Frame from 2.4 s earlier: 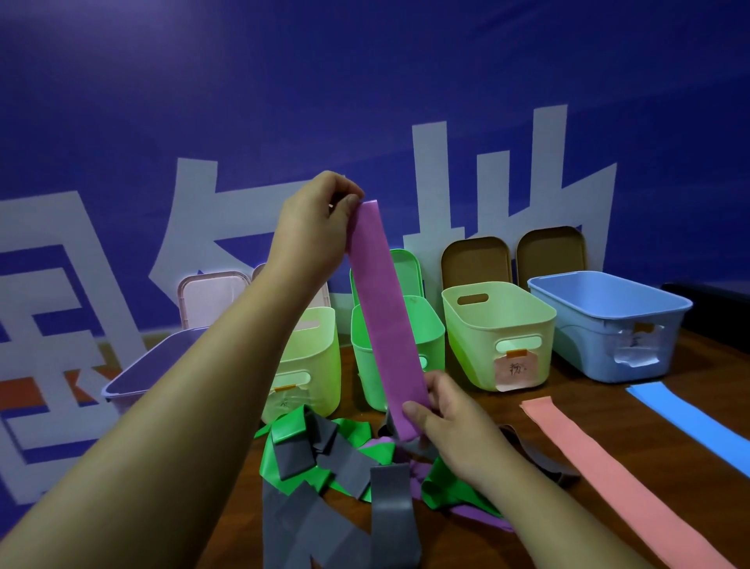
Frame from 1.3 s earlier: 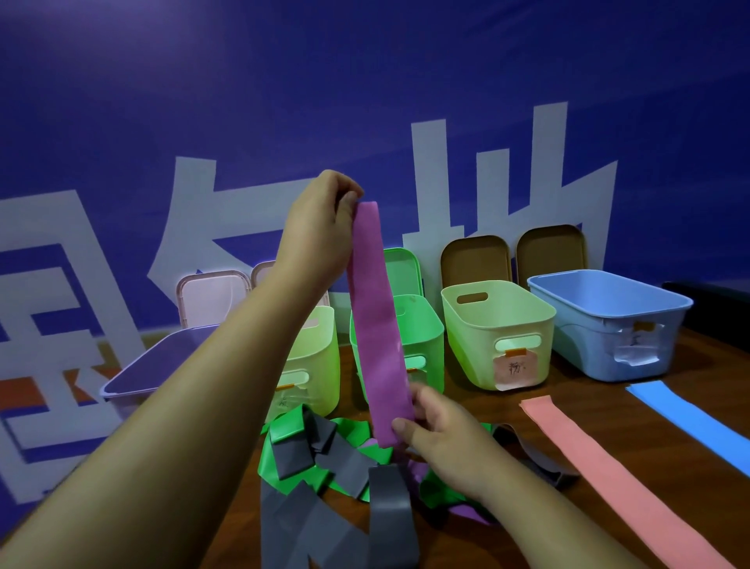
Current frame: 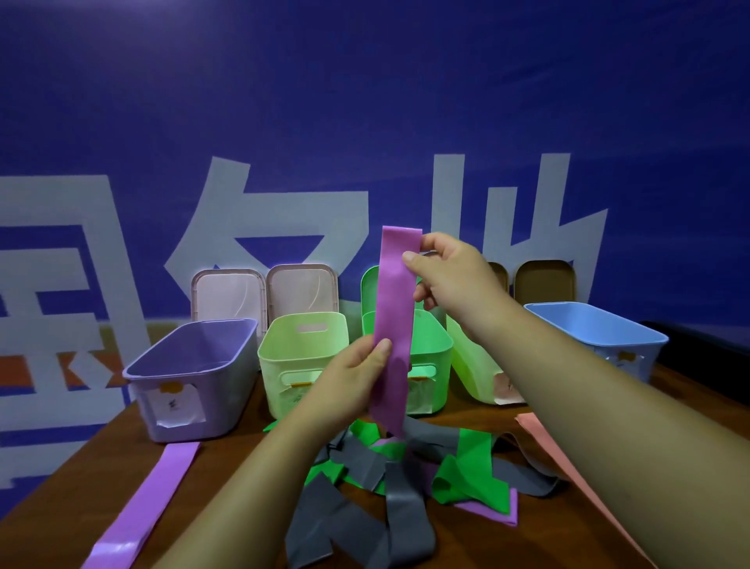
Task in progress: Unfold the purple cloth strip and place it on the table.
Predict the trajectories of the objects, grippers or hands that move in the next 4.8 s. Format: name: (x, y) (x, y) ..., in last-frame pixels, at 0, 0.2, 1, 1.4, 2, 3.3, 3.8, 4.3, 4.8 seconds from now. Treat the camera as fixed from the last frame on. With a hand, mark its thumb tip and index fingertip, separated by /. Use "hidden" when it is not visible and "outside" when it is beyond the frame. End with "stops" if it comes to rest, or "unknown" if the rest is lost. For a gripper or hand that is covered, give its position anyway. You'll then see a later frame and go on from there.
purple cloth strip: (394, 328) (392, 335) (396, 346) (403, 345) (415, 339) (403, 333) (334, 359) (173, 464) (115, 540)
left hand: (393, 339)/(401, 357) (385, 338)/(396, 351) (373, 361)/(373, 368) (373, 354)/(371, 366) (395, 392)/(380, 416) (377, 413)/(368, 421) (297, 441)/(283, 458) outside outside
right hand: (410, 254)/(403, 248) (413, 252)/(407, 246) (440, 279)/(429, 276) (442, 282)/(432, 278) (449, 278)/(441, 276) (438, 255)/(431, 246) (381, 282)/(376, 270) (251, 368)/(250, 359) (190, 432)/(189, 440)

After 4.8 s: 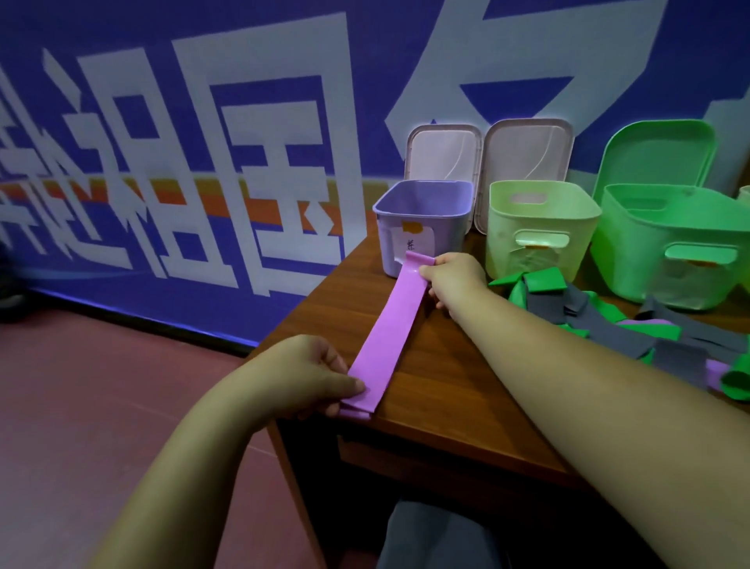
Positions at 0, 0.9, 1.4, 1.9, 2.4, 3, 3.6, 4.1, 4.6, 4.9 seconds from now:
purple cloth strip: (391, 330) (387, 342) (424, 327) stops
purple cloth strip: (715, 373) (715, 373) (715, 373) (715, 373) (715, 373) (701, 324) (708, 277) (727, 297) (737, 306) (717, 301)
left hand: (368, 386)/(346, 383) (362, 389)/(341, 375) (446, 352)/(430, 350) (672, 305)/(665, 298) (699, 335)/(686, 321) (697, 275)/(709, 275) (687, 221)/(694, 214) (706, 275)/(720, 261) outside/(746, 305) (698, 291)/(706, 290)
right hand: (424, 271)/(424, 276) (422, 280)/(429, 280) (458, 272)/(453, 281) (718, 273)/(713, 281) (743, 323)/(732, 331) (733, 304)/(709, 315) (733, 317)/(716, 346) outside/(726, 320) outside/(748, 343) (733, 302)/(734, 356)

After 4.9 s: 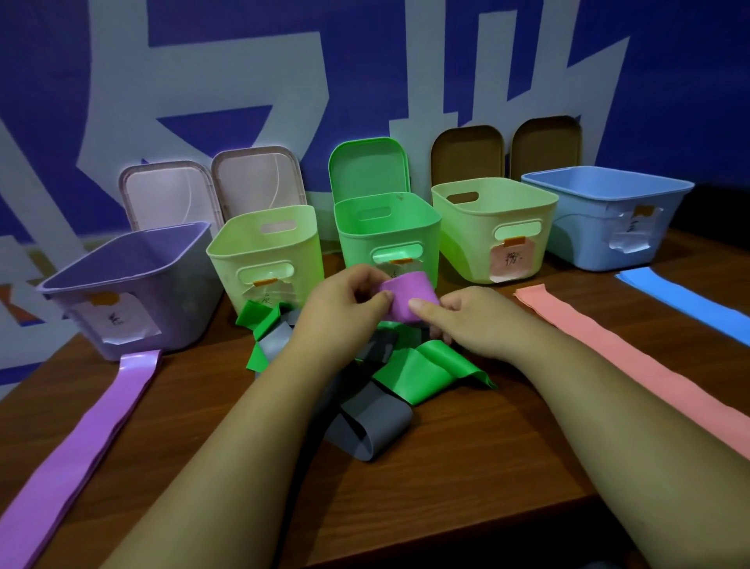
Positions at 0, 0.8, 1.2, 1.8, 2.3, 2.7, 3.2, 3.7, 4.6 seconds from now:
purple cloth strip: (409, 296) (406, 304) (412, 308) (411, 309) (411, 311) (417, 310) (415, 314) (422, 326) (415, 305)
left hand: (388, 293)/(392, 290) (409, 310)/(414, 304) (408, 308)/(411, 312) (398, 320)/(406, 318) (395, 331)/(402, 308) (403, 329)/(418, 317) (411, 324)/(408, 319) (405, 326)/(398, 323) (397, 297)/(396, 300)
right hand: (412, 295)/(434, 339) (419, 295)/(413, 322) (416, 305)/(414, 322) (412, 312)/(412, 329) (408, 325)/(413, 333) (425, 314)/(423, 323) (426, 316)/(425, 326) (435, 309)/(429, 326) (446, 284)/(443, 293)

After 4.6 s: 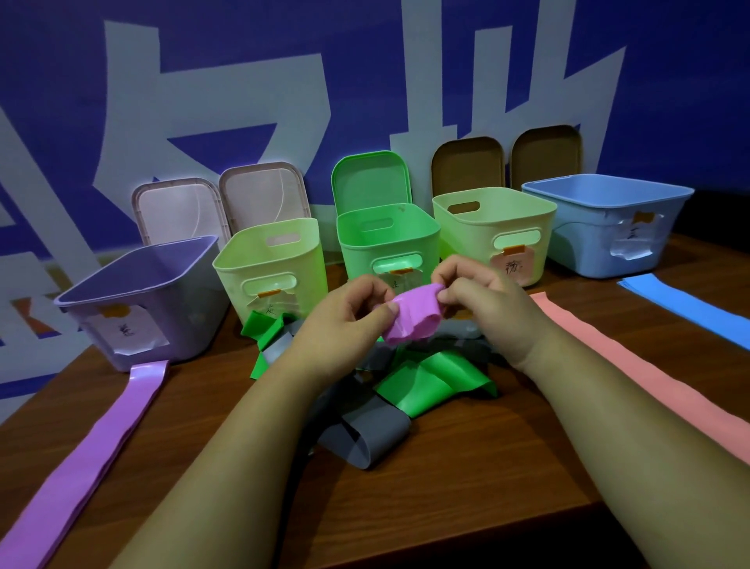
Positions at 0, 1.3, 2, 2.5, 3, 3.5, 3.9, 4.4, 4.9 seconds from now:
purple cloth strip: (412, 314) (398, 322) (395, 313) (414, 308) (420, 311) (399, 240) (410, 173) (404, 178) (358, 207)
left hand: (395, 307)/(394, 310) (378, 282)/(372, 290) (345, 293)/(288, 306) (364, 265)/(348, 279) (394, 285)/(395, 283) (383, 163)/(385, 167) (369, 38)/(377, 46) (346, 32)/(356, 40) (236, 134)/(251, 123)
right hand: (442, 293)/(439, 302) (413, 305)/(411, 307) (431, 292)/(447, 303) (425, 279)/(429, 298) (415, 287)/(412, 303) (423, 288)/(419, 284) (418, 295)/(414, 276) (411, 307)/(399, 304) (427, 288)/(422, 288)

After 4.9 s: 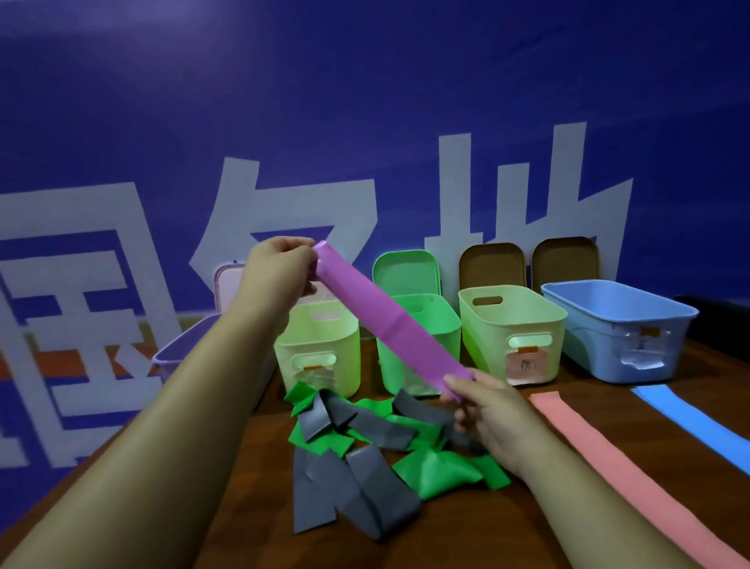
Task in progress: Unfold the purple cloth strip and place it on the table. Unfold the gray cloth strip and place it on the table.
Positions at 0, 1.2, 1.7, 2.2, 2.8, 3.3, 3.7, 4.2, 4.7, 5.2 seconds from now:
purple cloth strip: (390, 323) (158, 460) (155, 491) (148, 509) (146, 518) (145, 517) (147, 507) stops
left hand: (309, 260)/(320, 252) (20, 554)/(31, 541) outside outside outside outside (73, 544)/(95, 538) (310, 414)/(317, 418) (417, 421)/(418, 406) (402, 395)/(405, 382)
right hand: (443, 382)/(440, 381) (252, 376)/(250, 381) (237, 392)/(229, 397) (201, 406)/(206, 405) (196, 418)/(207, 411) (198, 420)/(216, 412) (222, 419)/(222, 430) (373, 385)/(371, 396) (463, 391)/(462, 401) (445, 415)/(451, 409)

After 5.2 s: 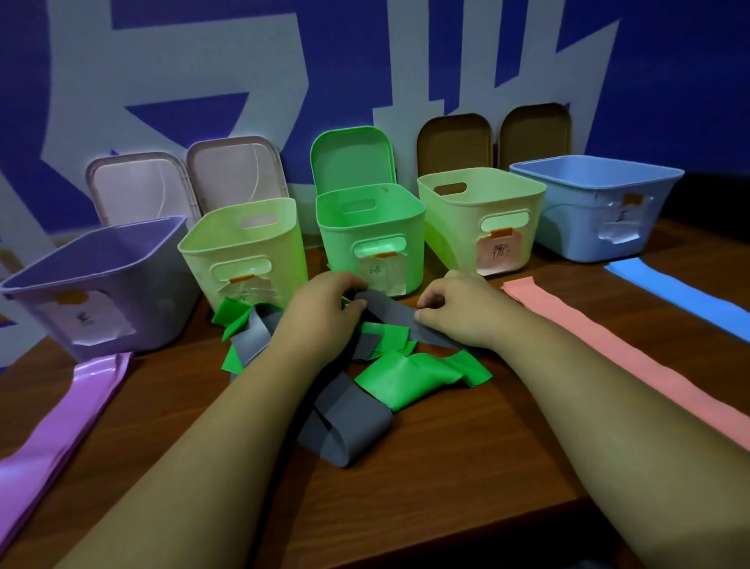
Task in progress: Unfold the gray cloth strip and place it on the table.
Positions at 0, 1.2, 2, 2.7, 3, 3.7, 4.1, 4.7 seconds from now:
gray cloth strip: (408, 319) (433, 308) (455, 287) (433, 288) (447, 273) (433, 282) (422, 269) (236, 281)
pile of green and gray cloth strips: (349, 381) (343, 380) (380, 367) (387, 370) (408, 346) (392, 355) stops
left hand: (360, 297)/(362, 282) (353, 329)/(321, 318) (382, 279)/(362, 253) (332, 333)/(321, 344) (390, 290)/(382, 303) (381, 249)/(379, 235) (319, 173)/(313, 134) (168, 119)/(187, 96)
right hand: (413, 314)/(417, 307) (420, 288)/(410, 290) (454, 247)/(442, 242) (426, 272)/(412, 266) (448, 253)/(435, 250) (421, 210)/(410, 211) (402, 155)/(397, 185) (238, 170)/(247, 188)

